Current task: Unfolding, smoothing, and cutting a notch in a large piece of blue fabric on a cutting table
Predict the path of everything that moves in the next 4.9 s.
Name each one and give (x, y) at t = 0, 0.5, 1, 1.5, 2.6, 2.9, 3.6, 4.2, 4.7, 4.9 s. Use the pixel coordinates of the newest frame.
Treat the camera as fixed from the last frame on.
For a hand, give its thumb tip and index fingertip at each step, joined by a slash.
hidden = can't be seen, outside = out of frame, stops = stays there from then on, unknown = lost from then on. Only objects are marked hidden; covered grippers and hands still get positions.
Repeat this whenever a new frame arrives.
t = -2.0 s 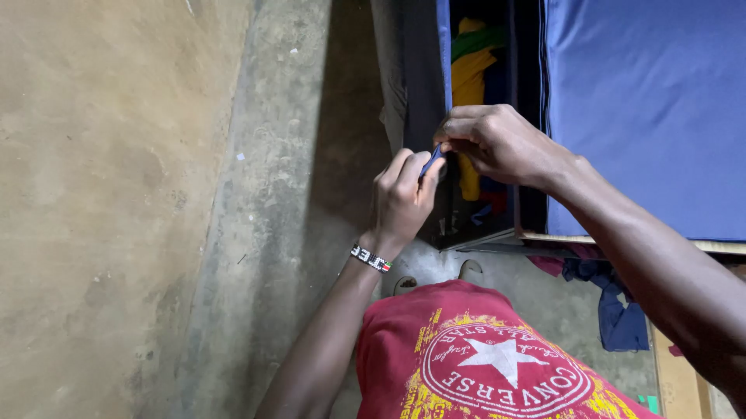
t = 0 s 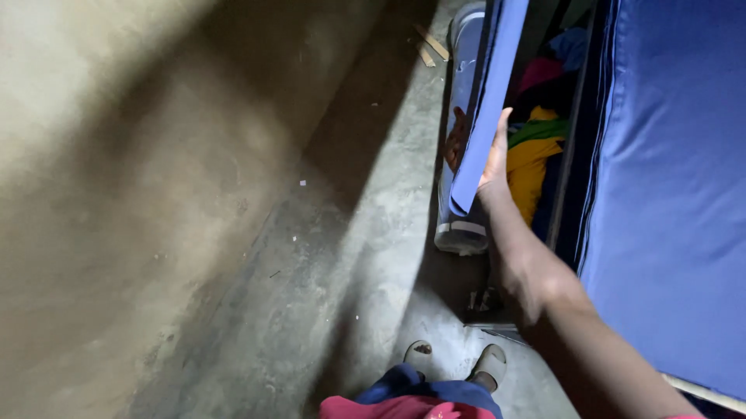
large blue fabric sheet: (492, 93) (415, 81) (459, 63) (723, 144) outside outside outside outside outside outside
right hand: (505, 109)/(466, 115) (482, 151)/(472, 155) (717, 162)/(735, 203) outside outside outside outside outside outside outside

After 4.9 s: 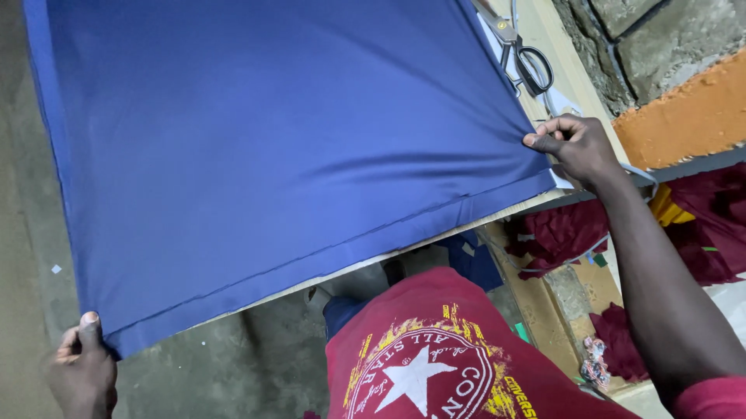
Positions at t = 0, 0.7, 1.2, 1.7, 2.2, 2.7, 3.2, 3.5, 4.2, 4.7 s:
large blue fabric sheet: (280, 140) (299, 170) (301, 179) (292, 178) (287, 155) (288, 150) (291, 153) (293, 153) (293, 153) (305, 141)
left hand: (86, 313)/(99, 348) (96, 321)/(100, 352) (98, 316)/(97, 350) (95, 327)/(84, 371) (96, 323)/(101, 352) (95, 328)/(101, 364) (95, 332)/(104, 364) (96, 330)/(107, 360) (91, 334)/(103, 346) (285, 176)/(279, 166)
right hand: (526, 139)/(539, 140) (530, 148)/(541, 147) (531, 143)/(539, 141) (532, 152)/(539, 150) (532, 151)/(540, 154) (537, 152)/(544, 158) (537, 155)/(540, 154) (536, 155)/(542, 156) (534, 161)/(543, 164) (535, 168)/(542, 168)

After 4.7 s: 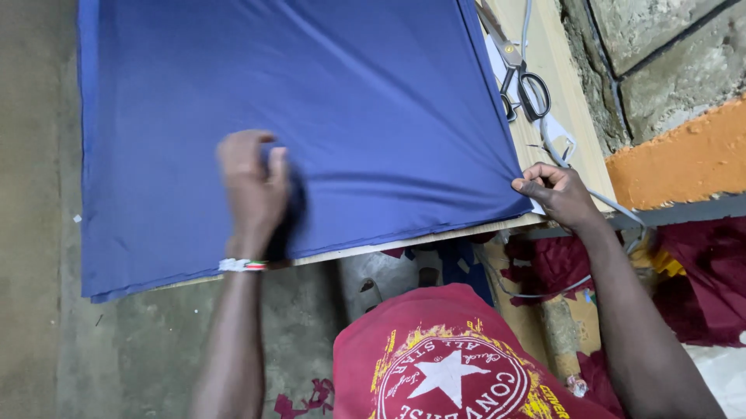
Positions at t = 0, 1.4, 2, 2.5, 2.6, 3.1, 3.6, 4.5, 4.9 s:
large blue fabric sheet: (303, 128) (308, 131) (317, 131) (316, 136) (318, 137) (322, 146) (316, 152) (302, 153) (302, 153)
left hand: (274, 156)/(269, 145) (327, 223)/(314, 236) (137, 285)/(127, 291) (102, 282)/(98, 288) (100, 282)/(97, 288) (92, 284)/(90, 294) (88, 288)/(90, 296) (84, 290)/(90, 300) (151, 191)/(130, 185)
right hand: (516, 187)/(523, 188) (517, 182)/(527, 187) (536, 175)/(543, 175) (540, 173)/(544, 173) (540, 172)/(544, 172) (537, 179)/(542, 178) (527, 183)/(535, 183) (522, 188)/(527, 185) (516, 187)/(526, 188)

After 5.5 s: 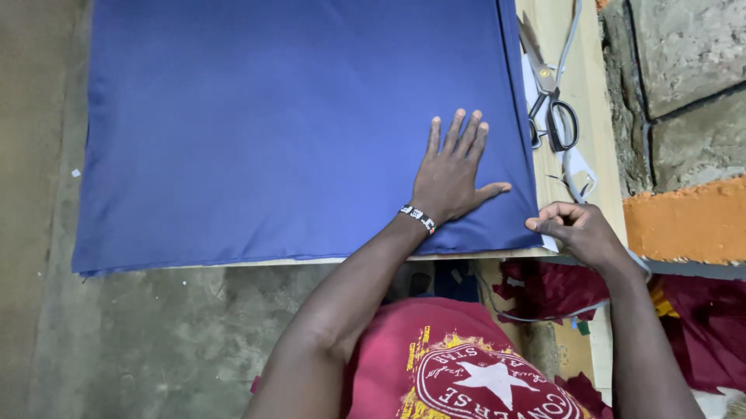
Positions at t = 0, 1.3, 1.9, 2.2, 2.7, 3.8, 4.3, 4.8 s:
large blue fabric sheet: (309, 130) (320, 144) (320, 144) (320, 144) (320, 144) (320, 144) (321, 137) (334, 131)
left hand: (512, 187)/(486, 123) (484, 209)/(481, 169) (382, 198)/(335, 152) (378, 199)/(331, 153) (358, 207)/(336, 167) (278, 239)/(240, 217) (213, 265)/(222, 271) (222, 267)/(227, 267)
right hand: (529, 224)/(542, 229) (457, 230)/(486, 165) (457, 220)/(477, 166) (465, 204)/(488, 165) (345, 215)/(344, 167) (341, 217)/(342, 165) (346, 215)/(347, 165) (348, 216)/(349, 166)

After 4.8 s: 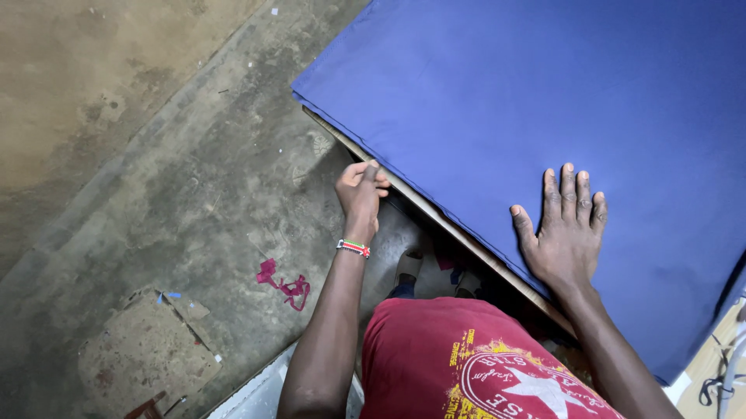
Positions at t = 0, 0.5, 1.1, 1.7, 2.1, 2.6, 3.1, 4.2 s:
left hand: (371, 164)/(374, 166) (545, 157)/(534, 110) (556, 166)/(542, 120) (551, 165)/(543, 115) (551, 166)/(540, 116) (547, 163)/(534, 117) (548, 165)/(536, 122) (405, 58)/(403, 16)
right hand: (516, 210)/(550, 172) (511, 207)/(548, 171) (607, 222)/(666, 201) (628, 249)/(677, 233) (591, 188)/(637, 173) (504, 72)/(538, 35) (492, 54)/(520, 16) (491, 45)/(519, 8)

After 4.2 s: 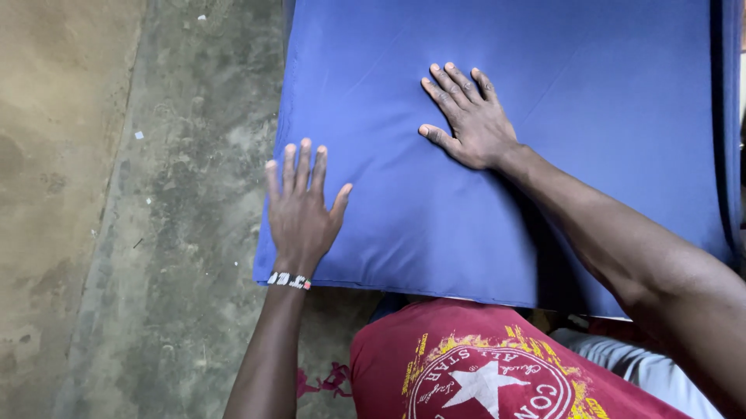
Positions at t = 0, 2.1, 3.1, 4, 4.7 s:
left hand: (349, 185)/(323, 148) (384, 187)/(357, 147) (380, 188)/(356, 147) (451, 153)/(434, 116) (579, 183)/(557, 127)
right hand: (422, 129)/(424, 79) (669, 142)/(701, 127) (436, 346)/(394, 296) (556, 270)/(554, 215) (655, 251)/(677, 203)

